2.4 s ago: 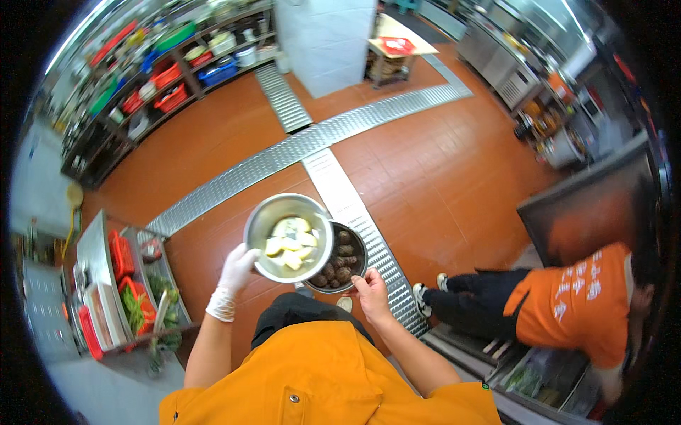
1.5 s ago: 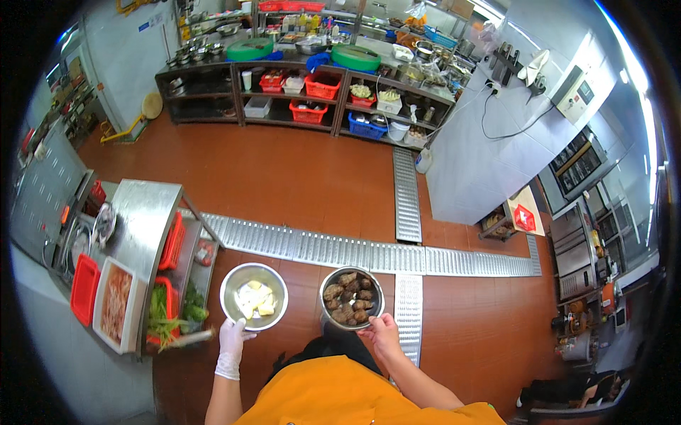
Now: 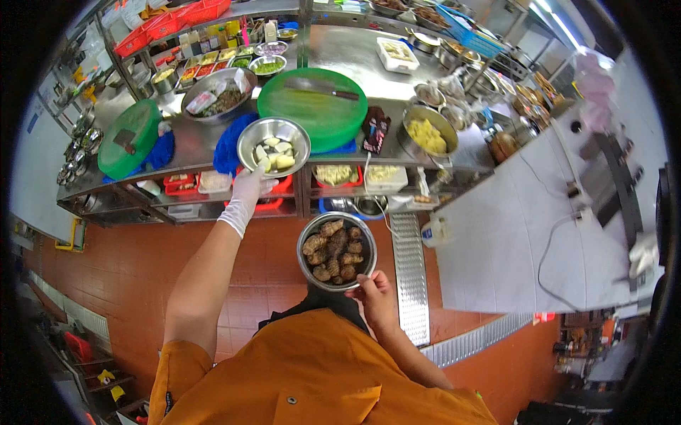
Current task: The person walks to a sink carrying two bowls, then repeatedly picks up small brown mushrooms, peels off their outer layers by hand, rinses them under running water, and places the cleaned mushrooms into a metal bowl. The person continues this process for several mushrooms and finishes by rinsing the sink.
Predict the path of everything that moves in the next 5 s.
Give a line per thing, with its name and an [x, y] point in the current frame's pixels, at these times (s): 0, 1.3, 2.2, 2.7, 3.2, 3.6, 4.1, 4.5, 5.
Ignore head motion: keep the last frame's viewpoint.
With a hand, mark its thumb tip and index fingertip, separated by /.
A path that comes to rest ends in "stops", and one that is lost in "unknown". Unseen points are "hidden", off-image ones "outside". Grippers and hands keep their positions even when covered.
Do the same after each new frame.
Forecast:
small steel mushroom bowl: [336, 251] [139, 312] [136, 416] [136, 422] outside outside stops
left hand: [263, 164]/[265, 166] [125, 347]/[131, 347] [126, 421]/[125, 420] outside outside outside outside unknown
right hand: [362, 276]/[367, 280] [122, 308]/[123, 306] [83, 382]/[86, 383] outside outside outside unknown

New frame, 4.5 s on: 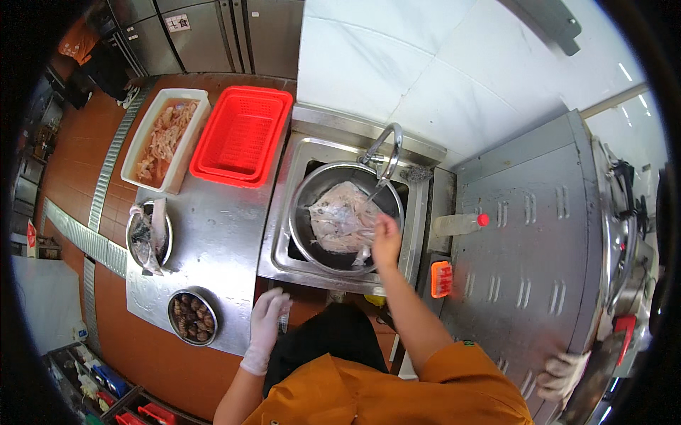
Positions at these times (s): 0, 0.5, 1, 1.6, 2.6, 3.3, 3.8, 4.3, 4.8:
large steel basin with bagged meat: [346, 218] [350, 219] [344, 220] [314, 252] [218, 250] [216, 243] stops
left hand: [275, 298]/[279, 292] [313, 238]/[308, 245] [302, 238]/[299, 245] [245, 282]/[245, 286] [150, 279]/[158, 282] [167, 345]/[170, 345] [195, 351]/[167, 333] [198, 350]/[162, 328] [189, 350]/[170, 331]
right hand: [373, 218]/[375, 213] [399, 187]/[402, 186] [398, 190]/[400, 191] [373, 228]/[376, 229] [251, 234]/[260, 234] [295, 325]/[301, 317] [272, 379]/[274, 371] [288, 386]/[291, 377] [291, 385]/[292, 378]

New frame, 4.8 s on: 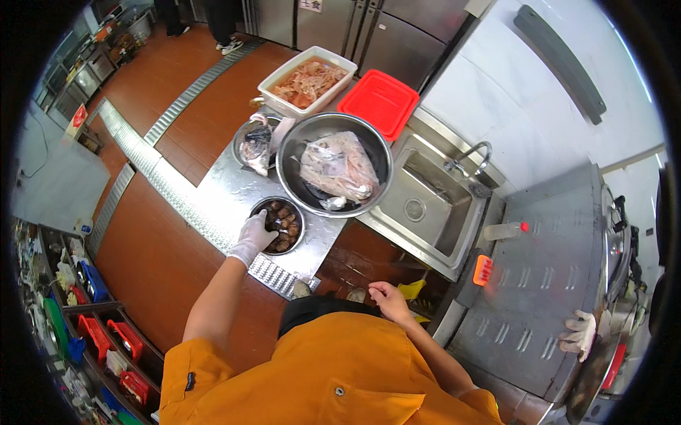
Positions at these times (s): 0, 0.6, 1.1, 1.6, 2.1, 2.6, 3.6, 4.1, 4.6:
small steel mushroom bowl: [277, 225] [272, 227] [257, 231] [369, 120] [440, 181] [444, 173] [386, 92] [403, 87] [461, 184]
left hand: [276, 233]/[262, 211] [248, 233]/[244, 231] [235, 250]/[233, 253] [353, 124]/[352, 126] [450, 165]/[447, 163] [442, 169]/[442, 168] [378, 90]/[377, 91] [400, 87]/[398, 89] [455, 174]/[453, 176]
right hand: [370, 289]/[369, 286] [319, 265]/[322, 262] [292, 254]/[296, 246] [420, 231]/[413, 229] [463, 176]/[444, 178] [447, 187]/[437, 194] [455, 162]/[454, 161] [460, 167]/[458, 165] [473, 191]/[467, 198]

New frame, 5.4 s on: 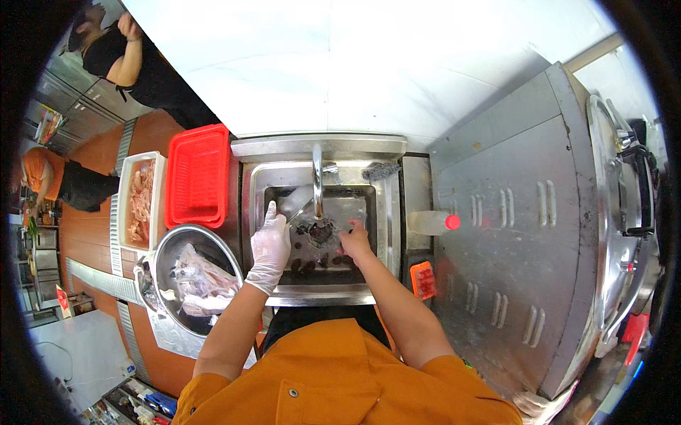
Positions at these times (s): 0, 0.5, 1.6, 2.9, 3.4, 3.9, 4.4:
small steel mushroom bowl: [295, 204] [327, 212] [196, 190] [191, 193] stops
left hand: [286, 224]/[279, 227] [308, 233]/[311, 230] [180, 213]/[183, 219] [310, 243]/[302, 221] [298, 233]/[301, 222] stops
right hand: [340, 229]/[345, 225] [344, 223]/[349, 223] [308, 225]/[306, 223] [307, 221]/[304, 227] [303, 222]/[308, 227] [304, 226]/[304, 224] [314, 220]/[310, 222]

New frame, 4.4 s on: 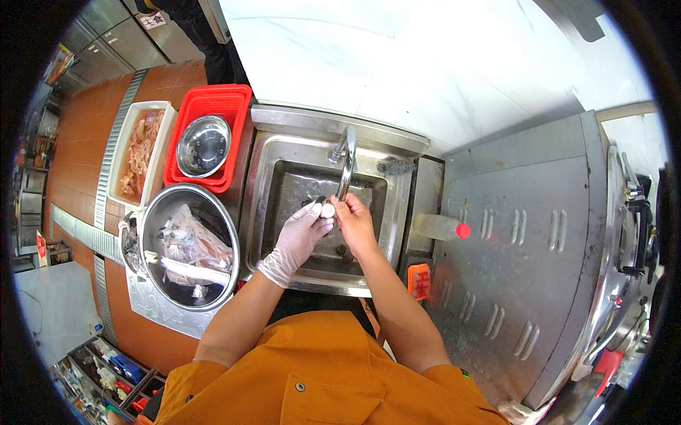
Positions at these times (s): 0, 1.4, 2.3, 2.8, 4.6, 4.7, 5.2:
small brown mushroom: [327, 209] [326, 209] [324, 214] [333, 216] [198, 154] stops
small brown mushroom: hidden hidden hidden hidden hidden [335, 217] [309, 218]
left hand: [318, 208]/[325, 203] [321, 212]/[323, 205] [325, 218]/[326, 209] [314, 212]/[312, 202] [294, 247]/[290, 244] [294, 248]/[290, 244] [312, 225]/[306, 201]
right hand: [336, 200]/[331, 201] [333, 197]/[323, 205] [330, 211]/[321, 200] [334, 210]/[321, 200] [289, 192]/[290, 183] [333, 219]/[338, 206] [316, 208]/[313, 212]

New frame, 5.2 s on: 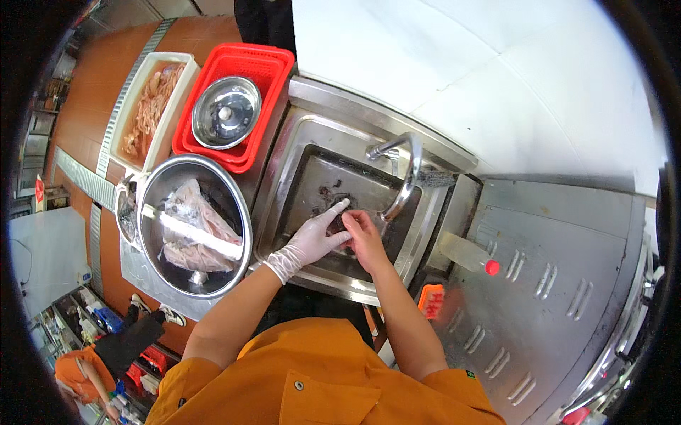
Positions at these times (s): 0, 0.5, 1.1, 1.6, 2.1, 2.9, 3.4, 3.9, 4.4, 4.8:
small brown mushroom: [340, 224] [361, 212] [382, 221] [369, 220] [365, 213] [376, 223] [372, 225] [369, 222] stops
left hand: [344, 234]/[341, 204] [364, 212]/[360, 208] [382, 214]/[385, 217] [366, 218]/[378, 220] [363, 214]/[367, 212] [369, 220]/[376, 223] [370, 223]/[370, 218] [366, 220]/[364, 212] [365, 217]/[364, 211] [360, 212]/[366, 211]
right hand: [351, 214]/[344, 216] [376, 214]/[365, 221] [376, 229]/[383, 215] [370, 224]/[378, 231] [372, 227]/[372, 218] [369, 236]/[375, 207] stops

